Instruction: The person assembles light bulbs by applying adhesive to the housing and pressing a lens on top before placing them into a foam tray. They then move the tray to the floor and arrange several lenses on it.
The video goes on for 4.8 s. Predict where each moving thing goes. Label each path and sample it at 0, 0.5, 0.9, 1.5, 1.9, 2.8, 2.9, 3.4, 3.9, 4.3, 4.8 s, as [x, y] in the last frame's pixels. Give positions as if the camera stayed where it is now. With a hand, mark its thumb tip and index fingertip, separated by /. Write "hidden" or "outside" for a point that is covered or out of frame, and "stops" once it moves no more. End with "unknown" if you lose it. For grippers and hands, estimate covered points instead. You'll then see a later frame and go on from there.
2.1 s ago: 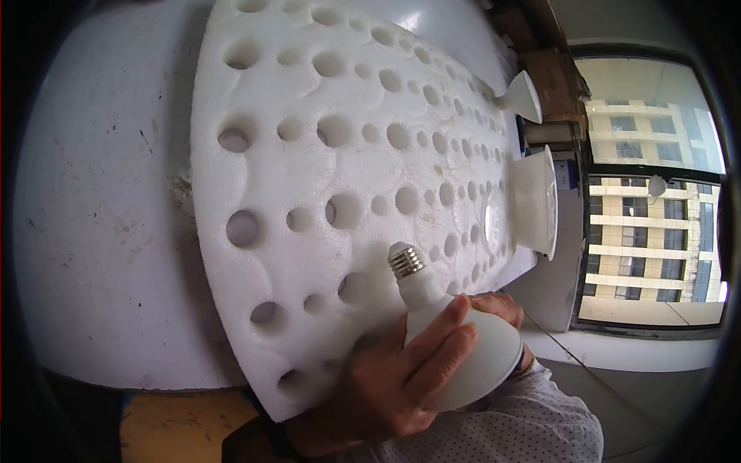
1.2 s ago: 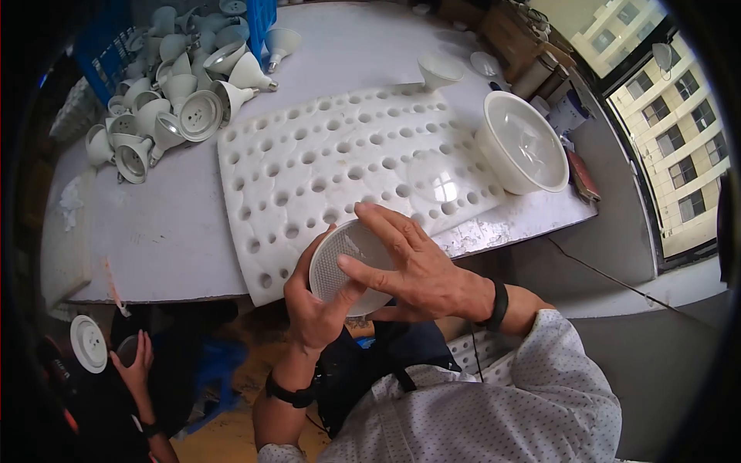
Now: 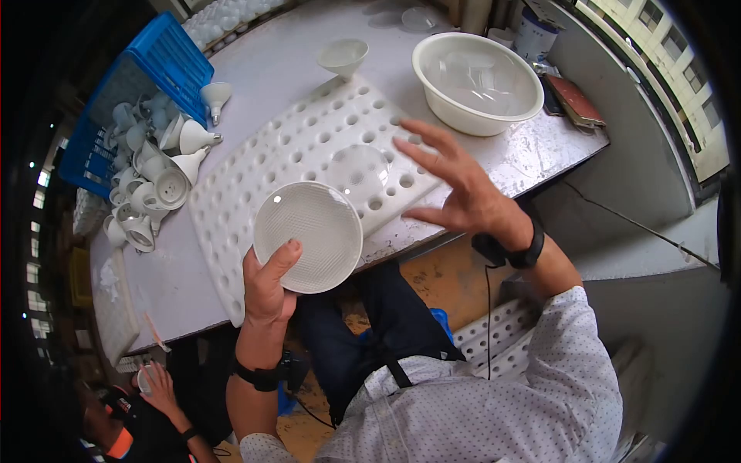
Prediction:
white reflector light bulb with textured lens: [308, 237] [375, 212] [339, 200] [214, 182] [223, 187] [232, 186] [233, 186] [233, 185] stops
left hand: [289, 243]/[291, 214] [378, 214]/[373, 186] [334, 199]/[323, 175] [204, 172]/[217, 167] [217, 177]/[226, 172] [215, 184]/[226, 180] [215, 184]/[227, 180] [218, 183]/[228, 183] [208, 194]/[214, 202] [236, 333]/[238, 322] [198, 404]/[184, 401]
right hand: [411, 219]/[394, 145] [395, 256]/[341, 195] [354, 241]/[288, 191] [223, 205]/[187, 177] [232, 210]/[205, 176] [340, 84]/[322, 48] [341, 82]/[323, 48] [345, 86]/[335, 39] [334, 145]/[321, 94] [374, 190]/[345, 145] [361, 182]/[344, 140]

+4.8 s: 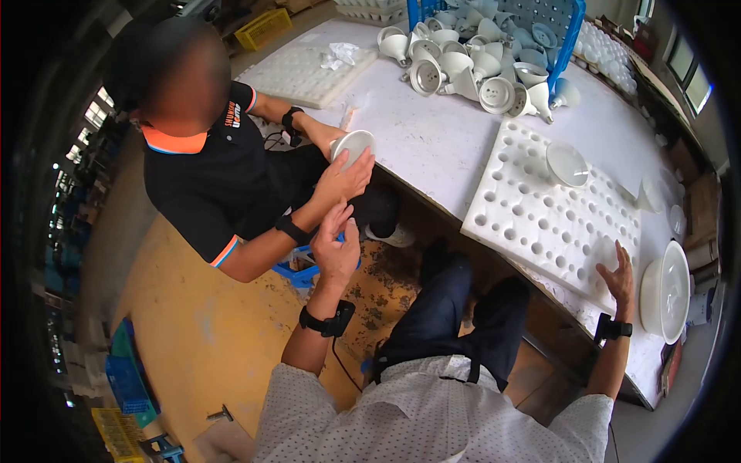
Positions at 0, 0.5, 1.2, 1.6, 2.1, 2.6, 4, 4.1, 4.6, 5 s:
left hand: [350, 221]/[343, 203] [388, 241]/[391, 225] [412, 279]/[417, 264] [420, 284]/[427, 270] [423, 281]/[429, 266] [419, 261]/[425, 243] [427, 245]/[431, 225] [427, 248]/[431, 228] [423, 256]/[425, 237] [417, 259]/[420, 241]

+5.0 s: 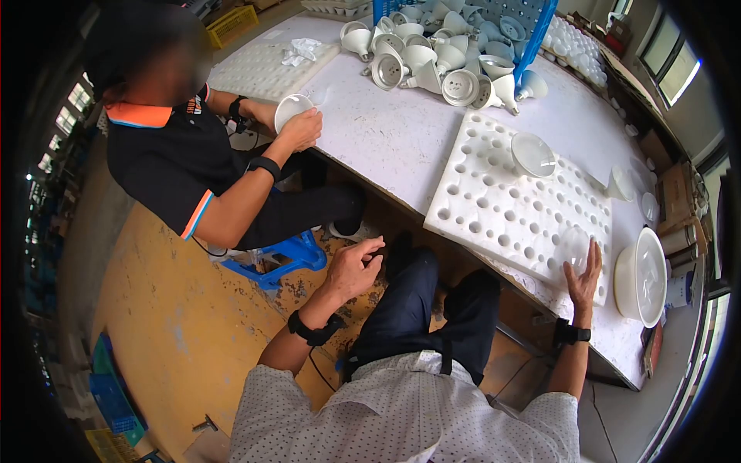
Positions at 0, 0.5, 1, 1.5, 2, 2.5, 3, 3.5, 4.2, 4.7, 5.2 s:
left hand: [379, 257]/[381, 238] [375, 261]/[377, 244] [373, 257]/[376, 236] [375, 261]/[378, 241] [382, 269]/[385, 252] [385, 273]/[388, 257] [384, 275]/[388, 257] [391, 273]/[394, 263] [422, 241]/[423, 233] [388, 275]/[390, 272] [405, 293]/[406, 292]

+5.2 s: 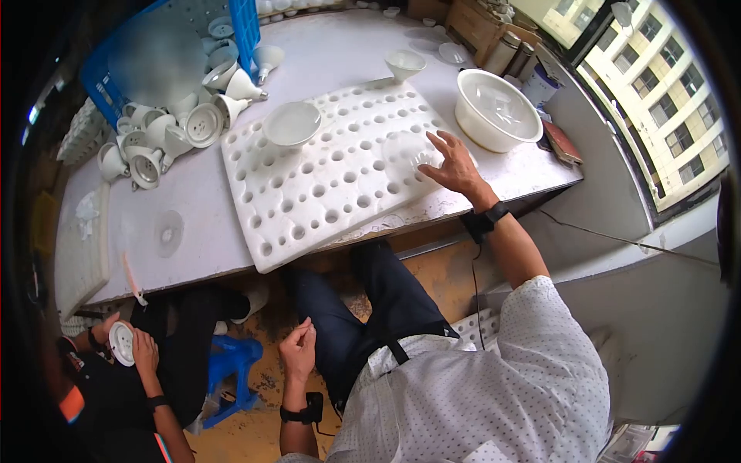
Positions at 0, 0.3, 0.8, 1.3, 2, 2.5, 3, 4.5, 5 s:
round textured translucent lens: hidden hidden hidden [502, 169] [503, 197] [380, 265] [356, 284] [484, 185] [484, 168]
left hand: [309, 329]/[310, 326] [309, 334]/[311, 331] [322, 325]/[320, 322] [331, 324]/[331, 321] [335, 324]/[335, 320] [364, 292]/[365, 263] [337, 305]/[334, 281] [333, 305]/[330, 280] [274, 148]/[273, 160]
right hand: [426, 166]/[431, 134] [493, 125]/[499, 113] [493, 111]/[500, 112] [527, 168]/[521, 171] [521, 202]/[517, 211] [417, 278]/[412, 276] [404, 282]/[377, 241] [473, 176]/[482, 143] [407, 173]/[401, 134]

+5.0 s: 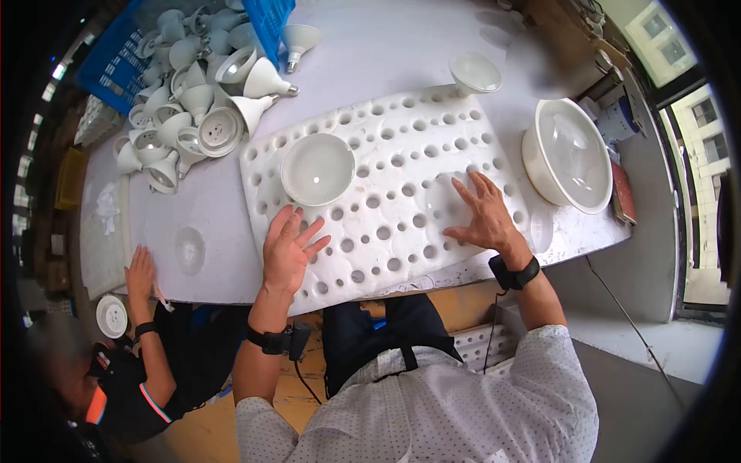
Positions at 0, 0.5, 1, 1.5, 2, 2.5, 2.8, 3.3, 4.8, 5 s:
white reflector light bulb with textured lens: [317, 170] [317, 175] [301, 186] [286, 189] [472, 132] [477, 132] stops
smooth clear domed lens: [452, 200] [575, 133] [568, 132] [568, 132] [568, 132] [568, 132] [568, 132] [568, 132] hidden hidden
left hand: [294, 214]/[297, 204] [313, 169]/[310, 163] [295, 184]/[292, 175] [275, 186]/[283, 178] [471, 126]/[462, 121] [481, 124]/[466, 123] [481, 124]/[466, 130] [380, 196]/[364, 186] [328, 244]/[320, 237] [331, 245]/[321, 238]
right hand: [451, 233]/[454, 182] [563, 179]/[587, 141] [591, 175]/[605, 154] [478, 201]/[498, 161] [503, 241]/[517, 196] [529, 249]/[544, 202] [532, 247]/[548, 207] [505, 117]/[507, 82] [474, 139]/[455, 84] [470, 139]/[454, 85]

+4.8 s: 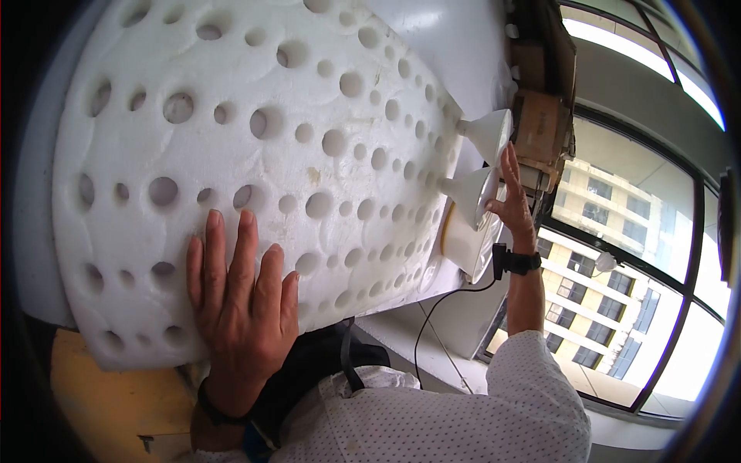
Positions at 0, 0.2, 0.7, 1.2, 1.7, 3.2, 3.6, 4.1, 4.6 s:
left hand: [286, 275]/[267, 251] [287, 276]/[269, 253] [281, 274]/[273, 252] [208, 361]/[186, 348] [281, 436]/[261, 431] [228, 458]/[210, 451] [218, 441]/[200, 429] [197, 426]/[177, 414] [145, 401]/[117, 379]
right hand: [485, 212]/[504, 149] [485, 212]/[504, 149] [509, 210]/[531, 168] [440, 263]/[450, 243] [609, 443]/[612, 446] unknown

